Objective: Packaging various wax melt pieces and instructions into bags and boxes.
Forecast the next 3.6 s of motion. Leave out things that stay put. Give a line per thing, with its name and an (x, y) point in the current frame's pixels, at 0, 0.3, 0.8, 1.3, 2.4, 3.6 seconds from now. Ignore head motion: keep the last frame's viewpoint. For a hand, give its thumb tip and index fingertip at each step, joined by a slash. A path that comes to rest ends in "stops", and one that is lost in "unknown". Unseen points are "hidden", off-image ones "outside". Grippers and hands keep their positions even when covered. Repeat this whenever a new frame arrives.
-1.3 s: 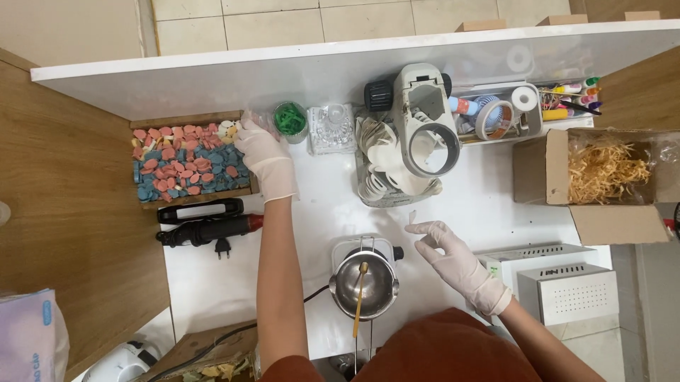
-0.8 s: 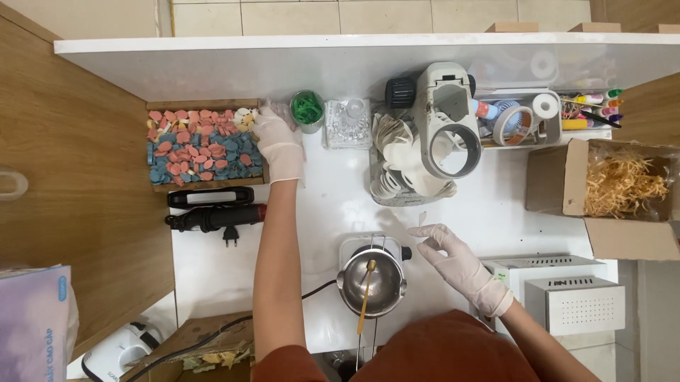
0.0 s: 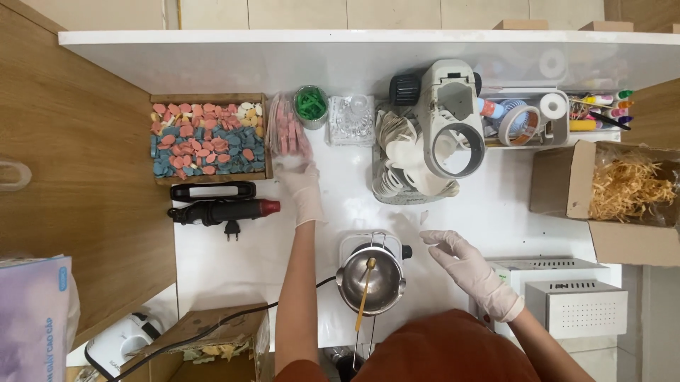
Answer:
clear bag of pink wax melts: (287, 129) (285, 123) (285, 119) (281, 118) (285, 118) (393, 181)
strip of clear tape: (407, 227) (407, 225) (347, 192) hidden hidden hidden
left hand: (314, 163)/(283, 160) (318, 152)/(266, 154) (305, 141)/(261, 130) (294, 149)/(289, 151) (257, 145)/(280, 132) (527, 286)/(520, 279)
right hand: (432, 251)/(424, 236) (431, 248)/(424, 235) (368, 216)/(360, 198) (298, 148)/(295, 135) (464, 263)/(445, 249) (642, 354)/(611, 330)

